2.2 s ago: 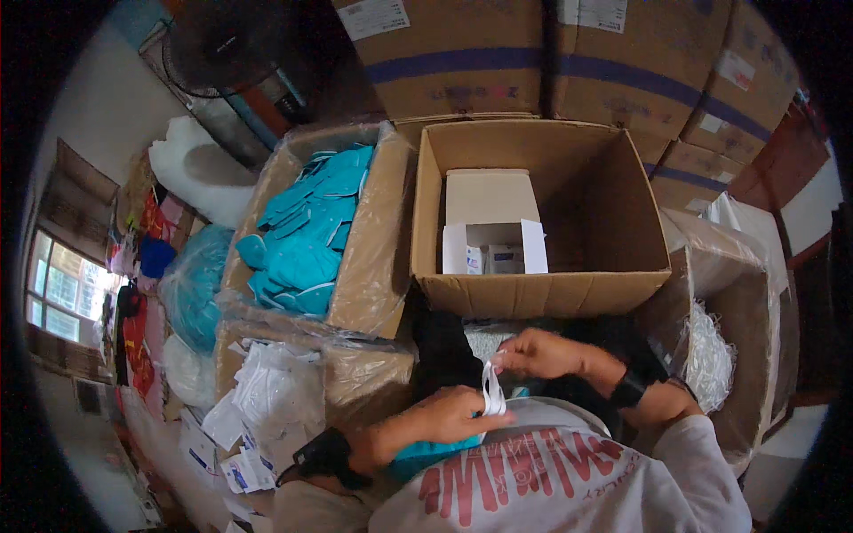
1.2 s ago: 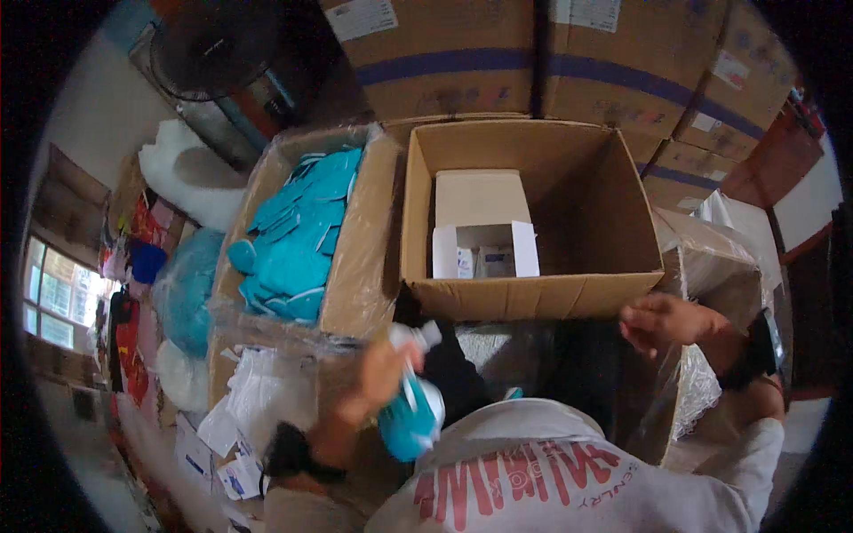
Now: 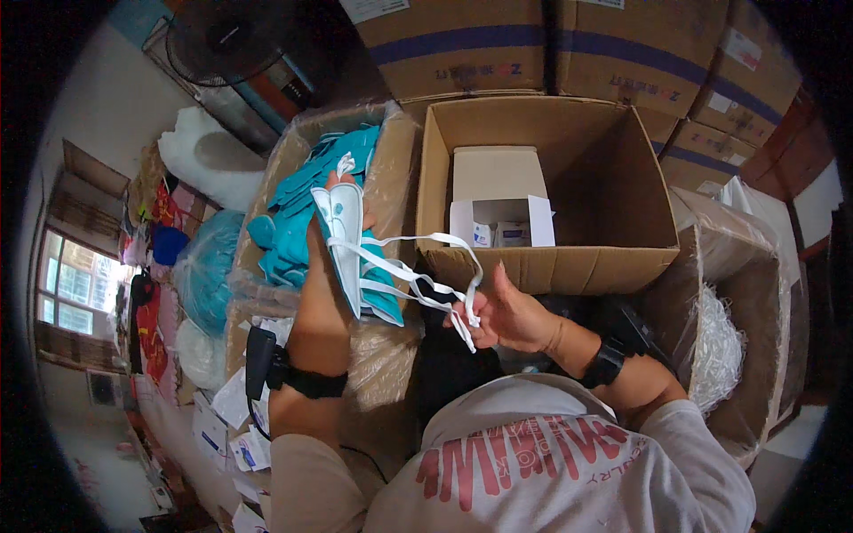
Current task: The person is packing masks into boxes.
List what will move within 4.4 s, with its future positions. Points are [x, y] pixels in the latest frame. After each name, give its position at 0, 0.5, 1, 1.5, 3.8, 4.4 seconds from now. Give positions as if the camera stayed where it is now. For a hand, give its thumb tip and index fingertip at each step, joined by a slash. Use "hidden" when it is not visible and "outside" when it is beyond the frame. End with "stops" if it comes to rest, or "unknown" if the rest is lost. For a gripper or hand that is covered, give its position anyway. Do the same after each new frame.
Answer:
pair of teal masks with white straps: [349, 253] [347, 257] [330, 289] [449, 385] [463, 330] [470, 338]
left hand: [325, 176]/[341, 180] [317, 178]/[338, 180] [314, 221]/[318, 231] [461, 311]/[479, 303] [456, 300]/[456, 285] [454, 316]/[460, 300]
right hand: [498, 266]/[453, 316] [455, 312]/[448, 332] [487, 331]/[491, 343] [481, 330]/[476, 323] [486, 320]/[488, 292] [486, 335]/[486, 307]

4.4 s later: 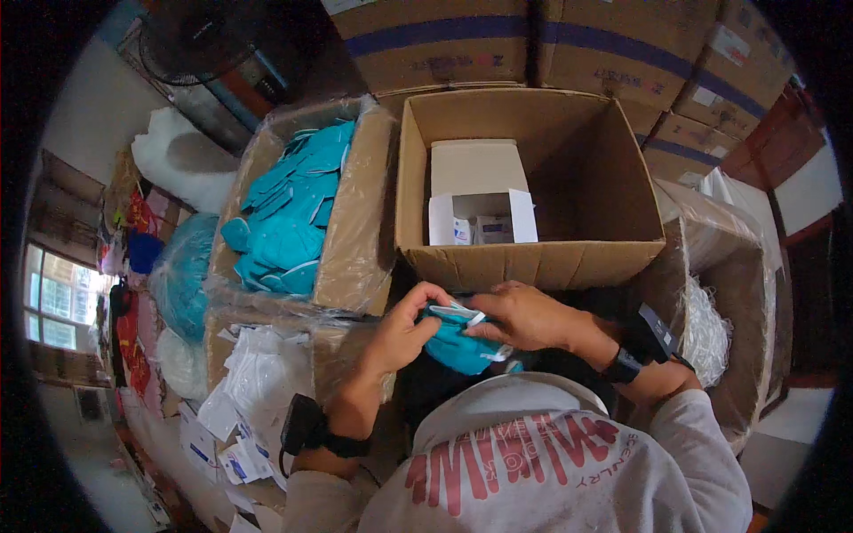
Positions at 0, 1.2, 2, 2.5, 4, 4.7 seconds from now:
pair of teal masks with white straps: [460, 342] [431, 342] [359, 292] [391, 275] [289, 226] [306, 186]
left hand: [442, 319]/[447, 303] [428, 278]/[425, 277] [309, 247]/[334, 249] [334, 243]/[353, 242] [258, 229]/[279, 222] [335, 261]/[329, 250]
right hand: [477, 338]/[475, 309] [463, 316]/[459, 321] [429, 245]/[418, 262] [428, 289]/[429, 296] [738, 299]/[738, 296] [489, 258]/[494, 257]

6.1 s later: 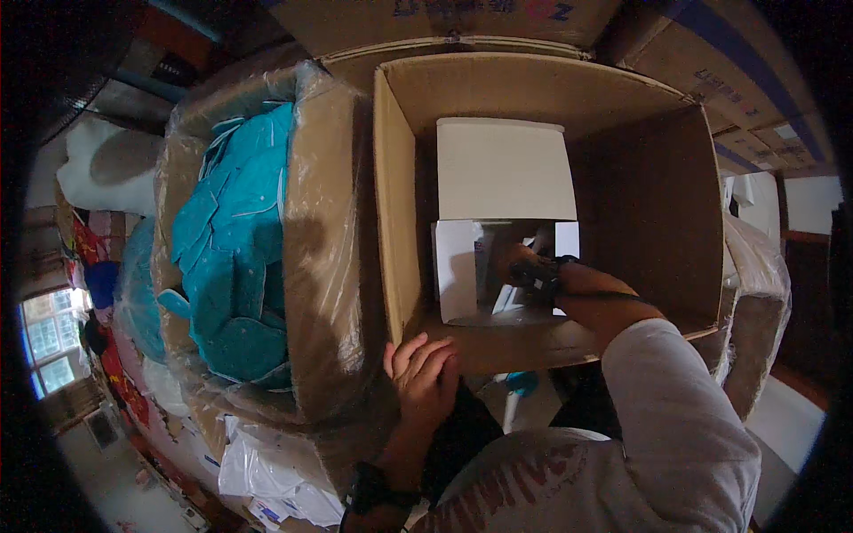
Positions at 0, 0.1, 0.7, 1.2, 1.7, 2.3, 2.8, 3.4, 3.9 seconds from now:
white printed plastic mask packets: hidden hidden hidden [487, 254] [520, 339] [483, 454] [479, 461] [499, 503] [504, 477]
small white box with open lid: [507, 227] [507, 227] [514, 226] [510, 225] [500, 170] stops
left hand: [451, 359]/[452, 350] [451, 358]/[451, 349] [450, 357]/[447, 351] [452, 355]/[448, 348] [448, 394]/[386, 335] [407, 457]/[386, 414] [392, 502]/[343, 484] [515, 473]/[511, 463] [503, 431]/[508, 425]
right hand: [523, 285]/[515, 287] [525, 287]/[517, 288] [531, 290]/[523, 291] [494, 271]/[489, 270] [571, 337]/[545, 313] [553, 464]/[520, 436] [551, 467]/[550, 446] [538, 479]/[543, 464] [534, 458]/[533, 453]

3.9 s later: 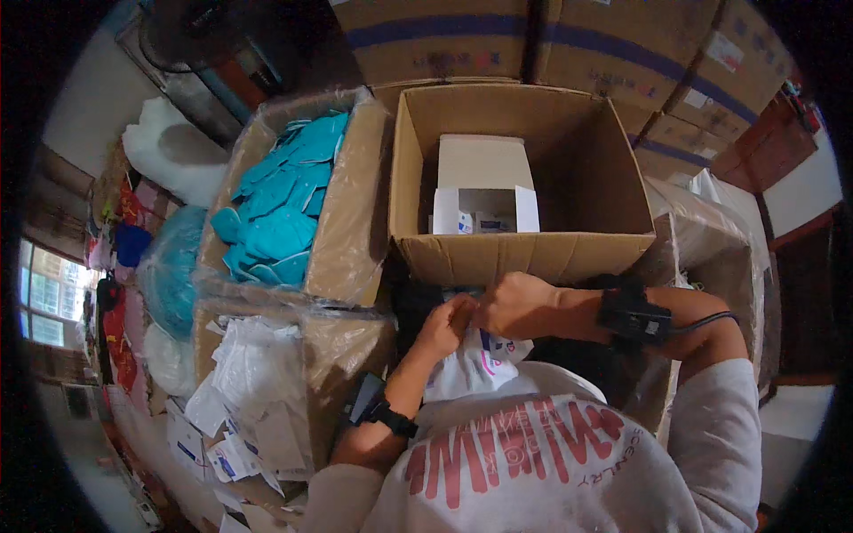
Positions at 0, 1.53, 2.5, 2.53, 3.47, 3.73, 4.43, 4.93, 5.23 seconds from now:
white printed plastic mask packets: [475, 362] [439, 301] [419, 310] [418, 308] [404, 286] [398, 288] hidden hidden hidden
teal folded mask with white straps: hidden hidden [420, 254] [417, 239] [470, 344] [454, 333] [551, 208] [480, 300] [379, 248]
teal folded mask with white straps: hidden hidden hidden hidden hidden [412, 278] [505, 143] [416, 226] [522, 215]
left hand: [471, 307]/[476, 308] [392, 270]/[397, 269] [368, 266]/[372, 264] [363, 267]/[367, 265] [371, 276]/[372, 274] [367, 278]/[369, 276] [331, 367]/[335, 369] [340, 310]/[352, 293] [368, 251]/[373, 243]
right hand: [497, 319]/[496, 314] [453, 293]/[444, 282] [451, 243]/[441, 240] [460, 225]/[447, 221] [425, 298]/[422, 289] [420, 282]/[421, 273] [547, 170]/[532, 167] [470, 228]/[465, 235] [555, 198]/[538, 200]

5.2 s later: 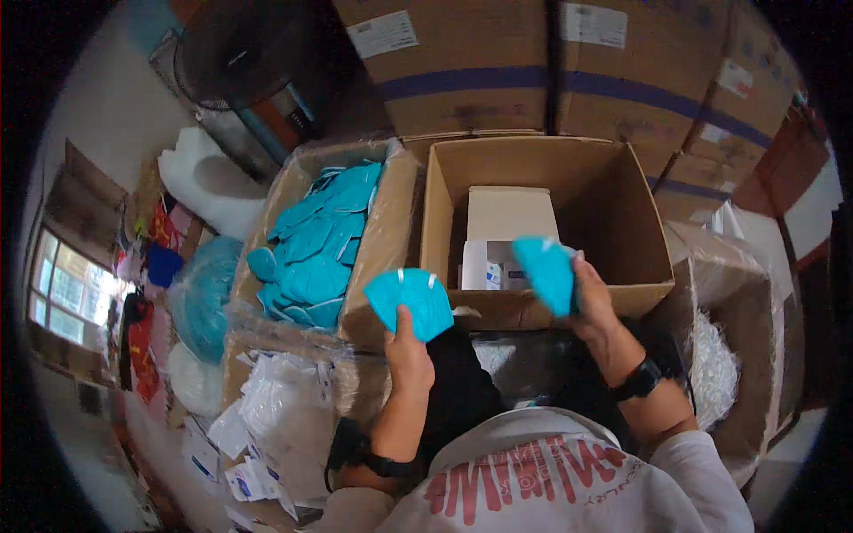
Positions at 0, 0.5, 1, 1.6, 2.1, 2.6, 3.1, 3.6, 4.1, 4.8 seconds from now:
teal folded mask with white straps: [409, 302] [479, 328] [478, 335] [480, 366] [402, 352] [443, 438] [461, 430] [479, 435] [465, 449] [441, 320]
teal folded mask with white straps: [545, 272] [477, 316] [482, 328] [482, 371] [405, 358] [451, 442] [466, 433] [484, 435] [464, 402] [425, 335]
left hand: [399, 306]/[404, 297] [442, 318]/[460, 308] [468, 332]/[465, 319] [491, 292]/[484, 296] [410, 277]/[407, 285] [480, 404]/[484, 412] [493, 397]/[493, 395] [523, 464]/[516, 460] [479, 435]/[478, 437] [392, 227]/[397, 262]
right hand: [576, 255]/[560, 257] [509, 325]/[501, 316] [536, 315]/[540, 289] [486, 340]/[495, 335] [548, 330]/[545, 346] [535, 338]/[514, 348] [509, 397]/[514, 392] [600, 438]/[606, 440] [664, 327]/[658, 334] [482, 315]/[476, 324]

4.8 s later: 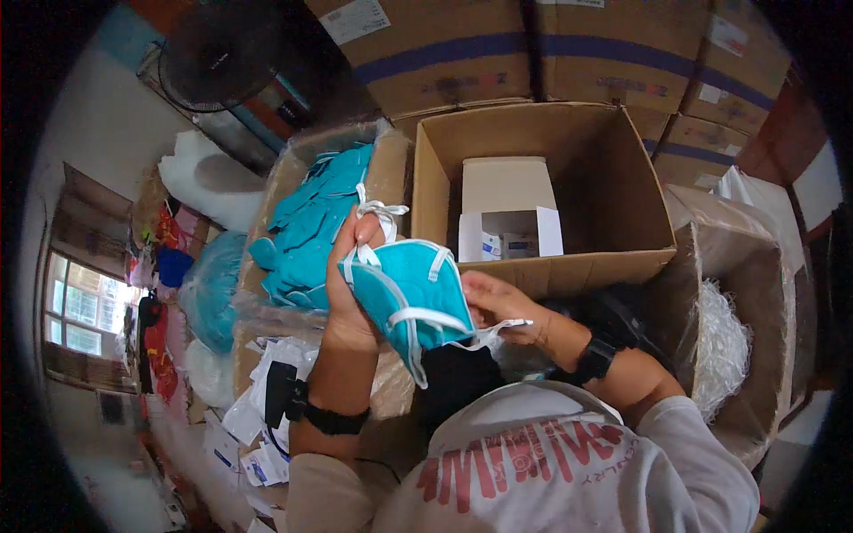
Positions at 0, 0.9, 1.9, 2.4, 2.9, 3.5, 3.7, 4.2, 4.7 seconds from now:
teal folded mask with white straps: [413, 293] [357, 280] [359, 293] [425, 376] [460, 404] [447, 414] [455, 400] [436, 368] [425, 374]
teal folded mask with white straps: [397, 309] [341, 292] [348, 305] [428, 380] [465, 403] [460, 403] [458, 403] [441, 372] [432, 376]
left hand: [353, 205]/[357, 238] [289, 206]/[299, 231] [293, 221]/[304, 236] [469, 353]/[462, 332] [516, 434]/[507, 431] [500, 429]/[497, 419] [493, 372]/[494, 358] [445, 291]/[456, 306] [426, 294]/[435, 279]
right hand: [461, 286]/[456, 296] [455, 327]/[461, 350] [437, 348]/[437, 342] [461, 343]/[467, 341] [559, 414]/[574, 415] [677, 350]/[682, 353] [592, 335]/[591, 343] [490, 339]/[484, 297] [463, 374]/[441, 321]

